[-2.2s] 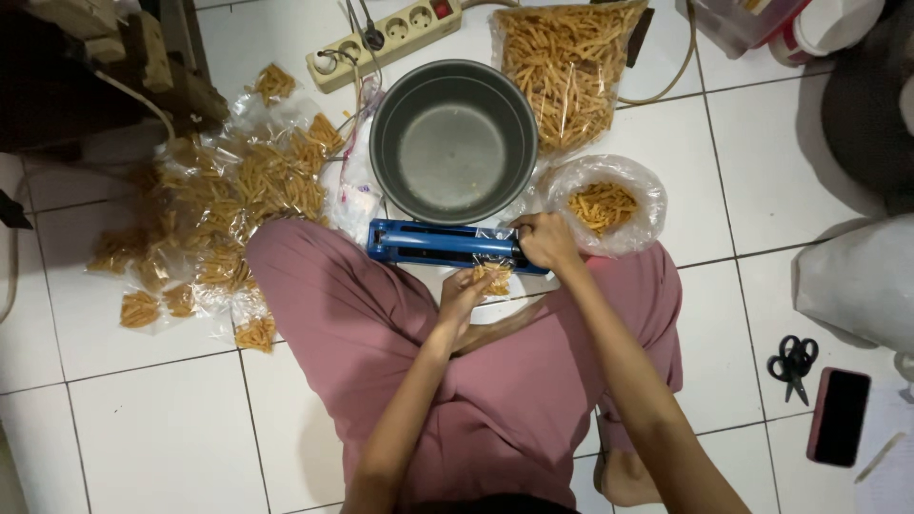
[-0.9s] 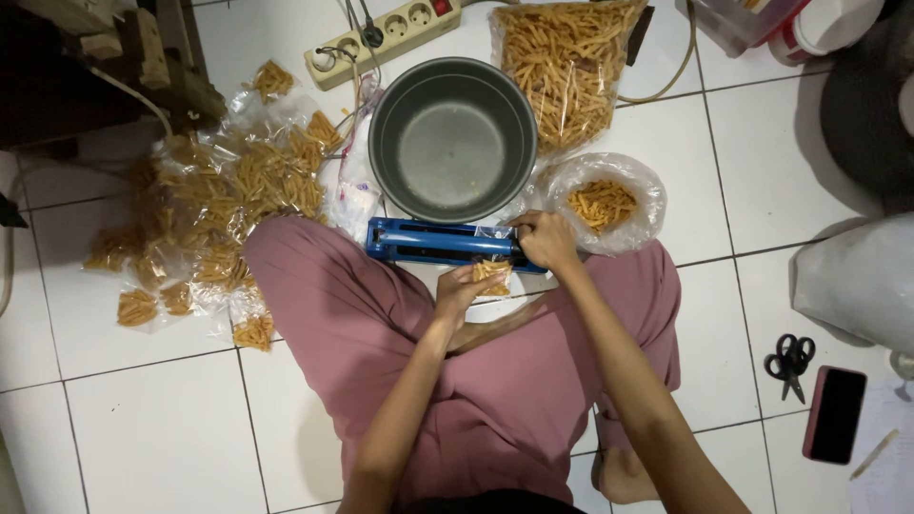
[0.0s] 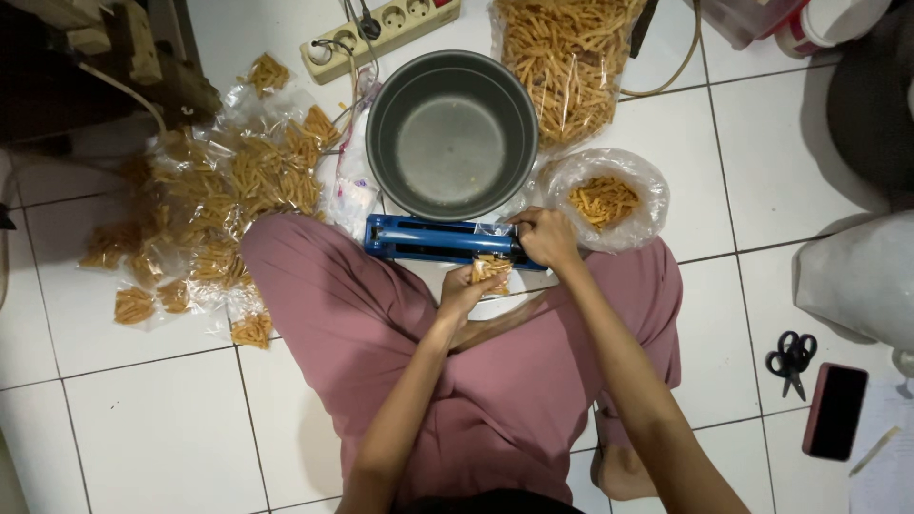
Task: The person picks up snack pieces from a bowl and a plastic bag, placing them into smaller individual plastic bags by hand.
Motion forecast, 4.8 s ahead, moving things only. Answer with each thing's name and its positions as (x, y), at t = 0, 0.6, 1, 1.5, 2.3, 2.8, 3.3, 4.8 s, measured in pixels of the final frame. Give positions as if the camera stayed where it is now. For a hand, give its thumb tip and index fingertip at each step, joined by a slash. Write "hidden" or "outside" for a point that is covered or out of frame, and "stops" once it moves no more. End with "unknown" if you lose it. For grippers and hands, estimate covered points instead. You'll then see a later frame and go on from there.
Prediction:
small filled snack packet: (491, 271) (492, 273) (472, 290) (417, 206) (403, 191) (432, 193) (279, 194) hidden
left hand: (514, 277)/(500, 268) (500, 269)/(492, 268) (481, 299)/(475, 283) (420, 215)/(400, 189) (408, 193)/(396, 183) (437, 199)/(422, 189) (275, 194)/(267, 194) (566, 180)/(571, 181)
right hand: (520, 225)/(508, 224) (521, 225)/(507, 225) (527, 222)/(517, 221) (520, 201)/(511, 173) (482, 117)/(488, 123) (454, 168)/(451, 108) (497, 134)/(511, 110) (581, 205)/(575, 196)

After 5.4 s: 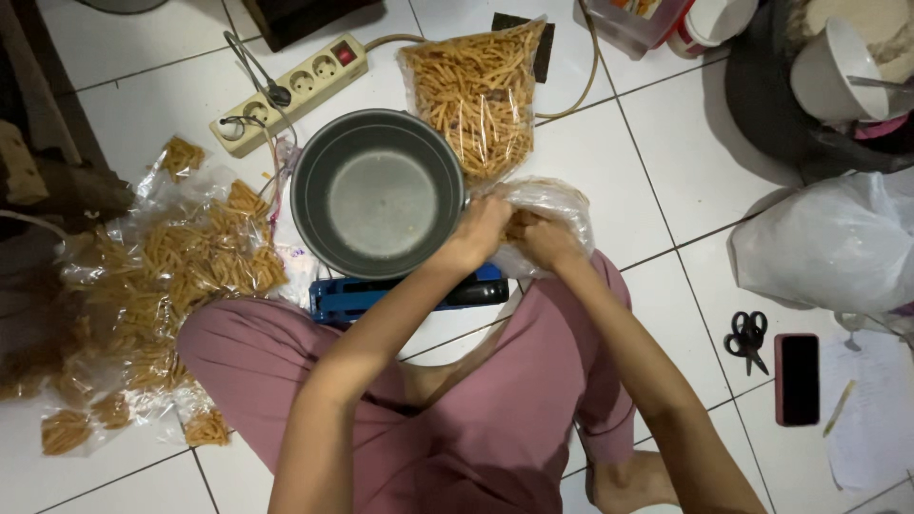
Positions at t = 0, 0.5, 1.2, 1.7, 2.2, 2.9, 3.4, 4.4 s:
handful of snack sticks: hidden hidden hidden hidden hidden (532, 218) (542, 222) (375, 232)
left hand: (497, 218)/(501, 220) (500, 209)/(509, 208) (501, 217)/(506, 216) (522, 233)/(514, 217) (282, 246)/(278, 233) (269, 270)/(263, 264) (263, 270)/(259, 263) (286, 247)/(284, 252)
right hand: (506, 238)/(518, 236) (510, 237)/(505, 230) (508, 238)/(509, 238) (514, 242)/(515, 245) (508, 229)/(512, 229) (524, 237)/(516, 221) (535, 238)/(529, 217) (374, 211)/(362, 200)

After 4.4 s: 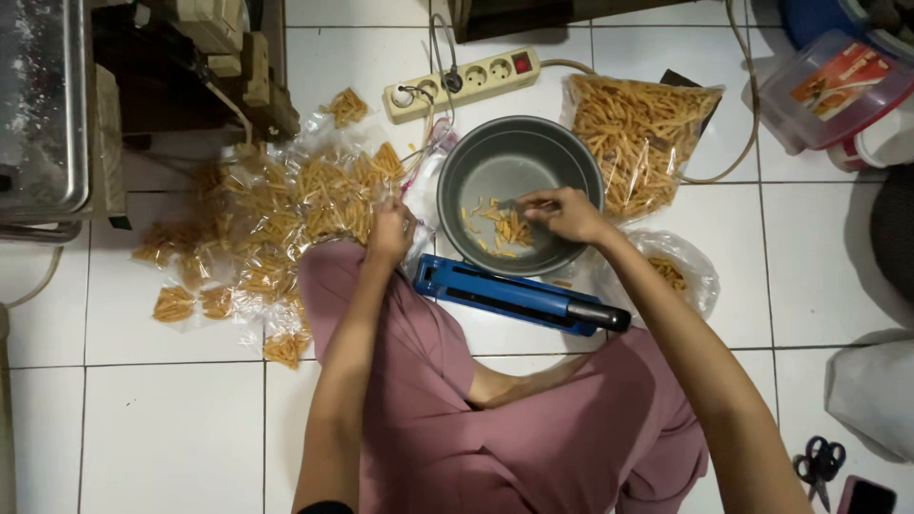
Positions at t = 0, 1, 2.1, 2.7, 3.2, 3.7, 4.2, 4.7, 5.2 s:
handful of snack sticks: hidden hidden hidden hidden hidden (650, 269) (575, 240) (522, 242) hidden
left hand: (414, 219)/(410, 222) (423, 218)/(427, 212) (400, 231)/(388, 220) (395, 228)/(386, 218) (393, 226)/(385, 210) (384, 217)/(388, 211) (389, 225)/(382, 215) (397, 225)/(387, 213) (372, 215)/(375, 210)
right hand: (526, 215)/(517, 201) (520, 223)/(510, 212) (635, 296)/(624, 279) (612, 275)/(627, 278) (618, 274)/(635, 272) (639, 277)/(638, 268) (565, 240)/(565, 222) (552, 235)/(556, 213) (449, 235)/(446, 200)

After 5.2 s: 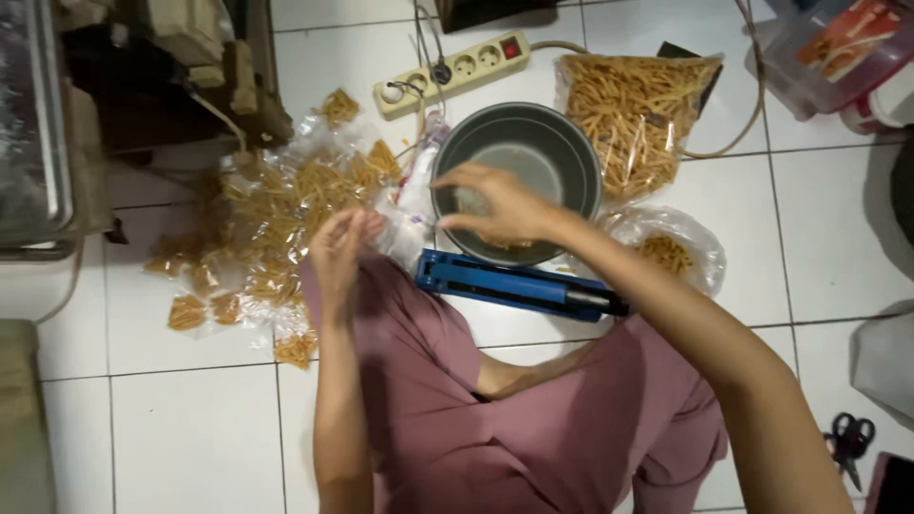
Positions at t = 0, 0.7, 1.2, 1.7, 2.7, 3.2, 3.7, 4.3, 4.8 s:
small clear plastic bag: (393, 231) (428, 222) (511, 217) (515, 202) (521, 185) (525, 195) (529, 215) (534, 215) (515, 212)
left hand: (361, 214)/(365, 209) (399, 246)/(392, 237) (514, 234)/(507, 220) (507, 214)/(508, 205) (511, 205)/(507, 202) (513, 203)/(516, 193) (522, 228)/(532, 179) (541, 239)/(536, 174) (516, 220)/(505, 195)
right hand: (436, 228)/(432, 194) (467, 197)/(470, 192) (498, 248)/(513, 194) (531, 206)/(527, 193) (538, 200)/(539, 188) (533, 201)/(541, 170) (525, 225)/(524, 180) (527, 216)/(534, 176) (537, 211)/(543, 201)

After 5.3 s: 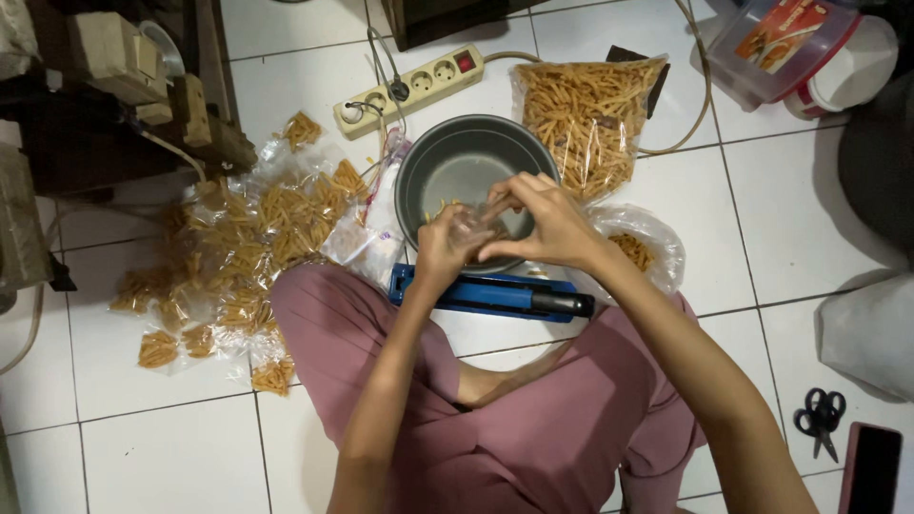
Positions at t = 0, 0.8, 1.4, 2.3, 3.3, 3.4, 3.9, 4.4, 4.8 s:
small clear plastic bag: (473, 227) (461, 234) (433, 230) (438, 224) (465, 221) (465, 222) (468, 219) (470, 218) (440, 215)
pinch of snack sticks: hidden hidden hidden (480, 225) (470, 212) (470, 213) (471, 203) hidden hidden
left hand: (497, 237)/(475, 211) (480, 249)/(474, 220) (451, 236)/(440, 220) (456, 223)/(446, 213) (485, 227)/(471, 205) (485, 226)/(472, 208) (493, 226)/(475, 210) (493, 226)/(479, 203) (463, 216)/(439, 203)
right hand: (478, 250)/(491, 200) (483, 254)/(481, 232) (469, 214)/(469, 208) (482, 231)/(474, 222) (475, 213)/(470, 201) (478, 217)/(470, 210) (488, 205)/(491, 208) (481, 217)/(480, 221) (504, 209)/(499, 198)

